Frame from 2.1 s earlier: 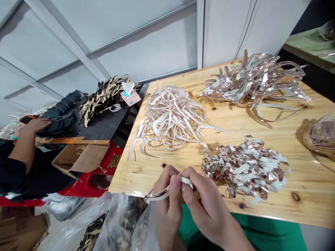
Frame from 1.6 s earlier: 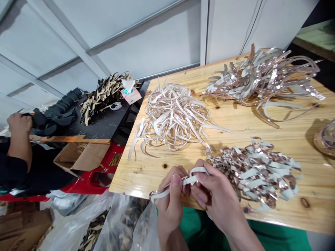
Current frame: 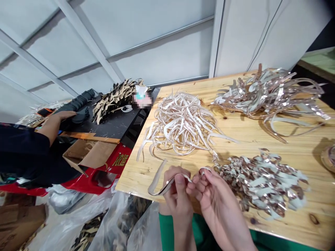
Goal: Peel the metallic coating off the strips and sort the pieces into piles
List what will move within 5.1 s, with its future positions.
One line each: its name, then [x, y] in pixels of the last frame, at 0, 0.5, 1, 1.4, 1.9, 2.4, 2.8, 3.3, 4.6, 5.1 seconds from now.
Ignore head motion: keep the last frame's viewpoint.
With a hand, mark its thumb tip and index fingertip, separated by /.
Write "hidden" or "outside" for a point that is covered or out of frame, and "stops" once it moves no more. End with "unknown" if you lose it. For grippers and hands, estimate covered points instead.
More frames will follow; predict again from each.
white strip with rose-gold coating: [170, 183] [155, 177] [182, 118] hidden hidden hidden hidden hidden hidden hidden
white strip with rose-gold coating: hidden hidden hidden hidden hidden outside outside [269, 149] [186, 202] [189, 205]
peeled metallic coating piece: [205, 170] [208, 193] hidden hidden hidden hidden hidden hidden hidden hidden
left hand: [177, 176]/[186, 180] [164, 167]/[169, 178] [191, 111]/[187, 126] [221, 132]/[219, 140] [259, 172]/[269, 164] [251, 168]/[256, 145] [266, 161]/[279, 135] [237, 147]/[236, 166] [196, 172]/[206, 186] [195, 173]/[207, 171]
right hand: [205, 171]/[204, 173] [209, 200]/[206, 203] [277, 178]/[287, 168] [259, 198]/[269, 179] outside outside outside [301, 167]/[293, 161] [209, 172]/[202, 175] [211, 173]/[203, 171]

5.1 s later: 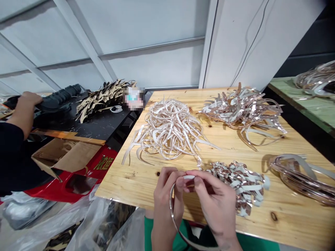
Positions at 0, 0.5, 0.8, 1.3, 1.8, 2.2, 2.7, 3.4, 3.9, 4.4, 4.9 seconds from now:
white strip with rose-gold coating: [172, 209] [169, 206] [176, 206] [159, 207] [173, 204] [140, 188] [175, 175] [181, 190] [180, 183] [174, 180] [179, 182]
left hand: [179, 177]/[190, 176] [177, 180]/[188, 173] [184, 184]/[190, 173] [173, 176]/[185, 186] [180, 180]/[188, 177] [169, 174]/[172, 193] [181, 187]/[183, 199] [175, 180]/[183, 196] [168, 172]/[173, 190] [169, 181]/[175, 191] [172, 175]/[182, 190]
right hand: [193, 177]/[186, 176] [189, 178]/[187, 177] [189, 177]/[190, 188] [188, 177]/[188, 182] [187, 176]/[184, 182] [186, 185]/[184, 191] [182, 193]/[183, 202] [192, 189]/[191, 196] [198, 178]/[200, 185] [180, 179]/[180, 193] [187, 173]/[189, 192]

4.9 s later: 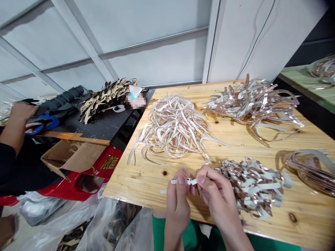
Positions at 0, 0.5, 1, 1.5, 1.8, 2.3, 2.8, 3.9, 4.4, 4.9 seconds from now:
white strip with rose-gold coating: [188, 182] [192, 181] [194, 182] [194, 183] [194, 182] [187, 177] [168, 182] [176, 181] [181, 179] [173, 182]
peeled metallic coating piece: hidden [204, 180] [214, 182] [210, 177] [211, 174] [217, 176] [188, 174] [193, 181] [203, 176] [192, 175]
left hand: [180, 174]/[191, 190] [182, 168]/[190, 190] [178, 166]/[183, 188] [190, 176]/[197, 194] [186, 173]/[197, 196] [174, 168]/[182, 183] [161, 182]/[178, 181] [176, 171]/[184, 191] [173, 167]/[176, 190] [157, 175]/[171, 190]
right hand: [197, 172]/[199, 192] [209, 170]/[212, 190] [226, 171]/[227, 196] [219, 163]/[220, 186] [220, 159]/[222, 179] [233, 166]/[236, 188] [182, 174]/[187, 185] [192, 171]/[199, 189] [206, 164]/[211, 183] [186, 177]/[190, 190]

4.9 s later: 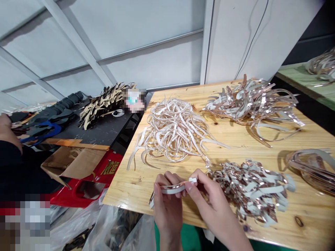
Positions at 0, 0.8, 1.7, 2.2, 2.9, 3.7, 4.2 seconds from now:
white strip with rose-gold coating: [173, 188] [178, 187] [186, 189] [184, 187] [170, 193] [183, 191] [189, 198]
peeled metallic coating piece: [193, 181] [195, 188] [216, 187] [217, 185] [195, 194] [212, 199] [216, 211]
right hand: [186, 182]/[191, 196] [194, 183]/[197, 204] [222, 178]/[225, 200] [223, 179]/[220, 196] [196, 189]/[196, 190] [234, 210]/[206, 200] [216, 214]/[205, 224]

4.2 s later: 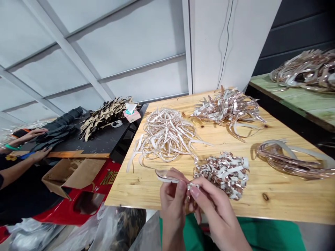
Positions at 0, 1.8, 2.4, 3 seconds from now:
white strip with rose-gold coating: [174, 180] [173, 179] outside [134, 173]
peeled metallic coating piece: [193, 186] [185, 210] outside [227, 178]
left hand: [183, 179]/[187, 185] [174, 202]/[167, 198] unknown
right hand: [191, 186]/[187, 198] [188, 218]/[188, 227] [165, 242]/outside [223, 171]/[222, 189]

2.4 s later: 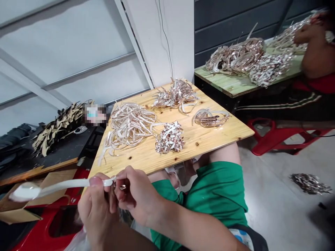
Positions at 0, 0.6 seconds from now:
white strip with rose-gold coating: [65, 185] [91, 152]
peeled metallic coating piece: [118, 181] [157, 136]
right hand: [118, 180]/[118, 187] [155, 133]/[155, 143]

